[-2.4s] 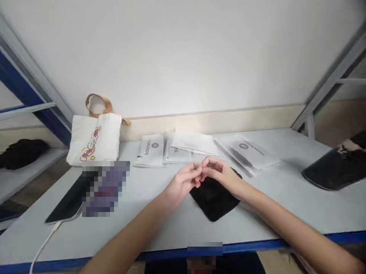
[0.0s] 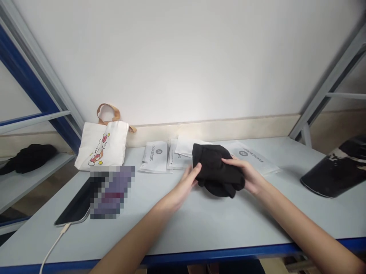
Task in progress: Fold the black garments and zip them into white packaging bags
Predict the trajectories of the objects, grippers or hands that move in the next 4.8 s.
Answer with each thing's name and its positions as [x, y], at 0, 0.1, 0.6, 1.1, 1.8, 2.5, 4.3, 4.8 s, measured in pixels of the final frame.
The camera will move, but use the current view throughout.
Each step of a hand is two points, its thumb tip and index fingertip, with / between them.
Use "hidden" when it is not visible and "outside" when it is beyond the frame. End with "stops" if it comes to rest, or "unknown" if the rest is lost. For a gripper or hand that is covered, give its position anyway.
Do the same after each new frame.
black garment: [217, 170] [220, 171] [206, 170] [210, 186] [195, 166] [189, 170] [178, 171] [180, 177]
white packaging bag: [189, 146] [189, 146] [189, 146] [191, 148] [190, 142] [193, 149] [184, 148] [179, 161]
left hand: [199, 164]/[198, 161] [202, 165]/[209, 164] [197, 165]/[202, 163] [201, 182]/[201, 176] [188, 166]/[189, 164] [186, 164]/[188, 165] [175, 151]/[179, 154] unknown
right hand: [222, 158]/[216, 156] [221, 155]/[216, 155] [210, 157]/[209, 153] [201, 156]/[198, 152] [203, 153]/[200, 153] [197, 155]/[195, 157] [189, 171]/[182, 155] [188, 174]/[177, 162]

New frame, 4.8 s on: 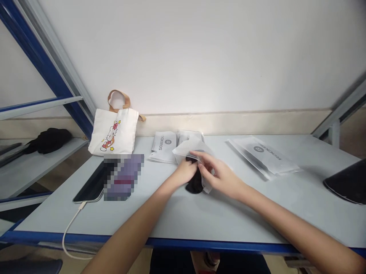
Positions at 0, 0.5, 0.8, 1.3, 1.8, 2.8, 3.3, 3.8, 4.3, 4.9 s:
black garment: [191, 169] [193, 174] [200, 168] [198, 168] [202, 163] [207, 157] [188, 150] [188, 143] [190, 144] [194, 143]
white packaging bag: [194, 152] [190, 155] [196, 158] [195, 151] [202, 156] [203, 152] [191, 146] [194, 142] [194, 142] [200, 142]
right hand: [200, 166]/[190, 153] [198, 174]/[186, 159] [208, 160]/[201, 145] [204, 167]/[194, 156] [211, 153]/[205, 153] [213, 149]/[217, 152] [206, 161]/[205, 154] [215, 154]/[207, 152] [211, 156]/[207, 153] [219, 152]/[212, 152]

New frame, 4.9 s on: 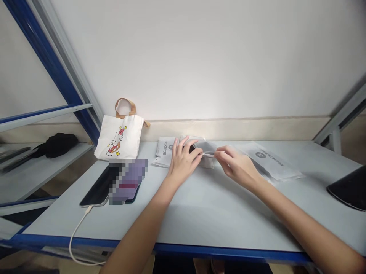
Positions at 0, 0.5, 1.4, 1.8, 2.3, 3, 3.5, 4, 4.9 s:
black garment: [197, 148] [206, 145] [206, 156] [241, 139] [255, 149] [259, 155] stops
white packaging bag: [203, 148] [207, 144] [204, 155] [240, 139] [257, 152] [260, 155] stops
white packaging bag: [201, 160] [201, 160] [201, 160] [201, 160] [201, 160] [201, 160] [199, 150] [201, 149] [205, 156]
left hand: [201, 155]/[202, 153] [181, 148]/[183, 146] [183, 151]/[183, 149] [190, 153]/[187, 142] [195, 165]/[194, 152] [183, 165]/[188, 167] [202, 169]/[207, 162] [185, 149]/[187, 149] [213, 161]/[212, 157]
right hand: [221, 158]/[215, 158] [236, 148]/[230, 147] [209, 173]/[210, 162] [244, 150]/[239, 145] [240, 162]/[233, 157] [231, 164]/[227, 165] [215, 168]/[211, 166] [223, 155]/[222, 143] [220, 163]/[212, 164]

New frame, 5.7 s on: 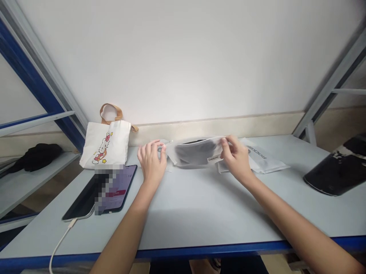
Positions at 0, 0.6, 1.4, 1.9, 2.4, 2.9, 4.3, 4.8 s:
black garment: [196, 150] [192, 155] [168, 151] [195, 163] [196, 178] [203, 176] [212, 191] [214, 214]
white packaging bag: [196, 153] [197, 157] [211, 147] [200, 148] [195, 152] stops
left hand: [165, 148]/[165, 146] [191, 164]/[188, 150] [158, 157]/[156, 147] [183, 162]/[184, 162] [185, 168]/[180, 162] [191, 170]/[183, 155] [194, 178]/[195, 159] [200, 247]/[205, 212]
right hand: [222, 141]/[221, 148] [213, 150]/[206, 149] [225, 141]/[218, 139] [218, 146]/[212, 145] [200, 175]/[190, 159] [219, 145]/[206, 144] [214, 171]/[211, 174] [202, 171]/[205, 172]

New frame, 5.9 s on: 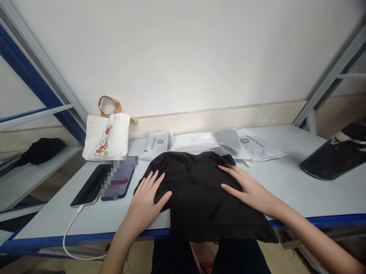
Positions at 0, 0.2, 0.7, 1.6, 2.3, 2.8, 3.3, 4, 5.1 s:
black garment: [206, 196] [205, 196] [206, 195] [204, 194] [214, 197] [210, 191] [212, 199] [209, 183] [199, 180]
left hand: [167, 192]/[165, 174] [167, 194]/[165, 174] [168, 192]/[165, 174] [152, 176]/[145, 163] [182, 163]/[181, 154] [170, 151]/[168, 140] [163, 184]/[171, 172] [169, 187]/[169, 175] [170, 168]/[166, 174]
right hand: [224, 186]/[220, 167] [224, 185]/[219, 168] [224, 184]/[220, 164] [226, 181]/[221, 168] [233, 175]/[228, 160] [230, 152]/[228, 151] [247, 184]/[240, 181] [250, 181]/[241, 175] [192, 197]/[202, 172]

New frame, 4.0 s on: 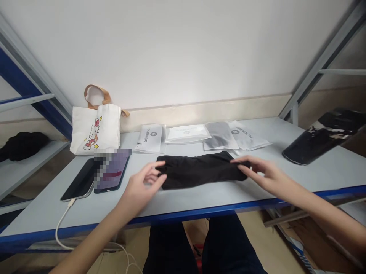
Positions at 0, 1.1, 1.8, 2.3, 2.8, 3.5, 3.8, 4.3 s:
black garment: [201, 170] [193, 168] [212, 162] [205, 167] [191, 177] [189, 142] [190, 147] [190, 153]
left hand: [163, 176]/[163, 164] [164, 158]/[160, 164] [221, 163]/[215, 146] [224, 174]/[225, 153] [202, 214]/[203, 177] [183, 153]/[197, 146] [184, 156]/[197, 150] [185, 161]/[197, 156]
right hand: [238, 166]/[231, 162] [186, 184]/[195, 162] unknown

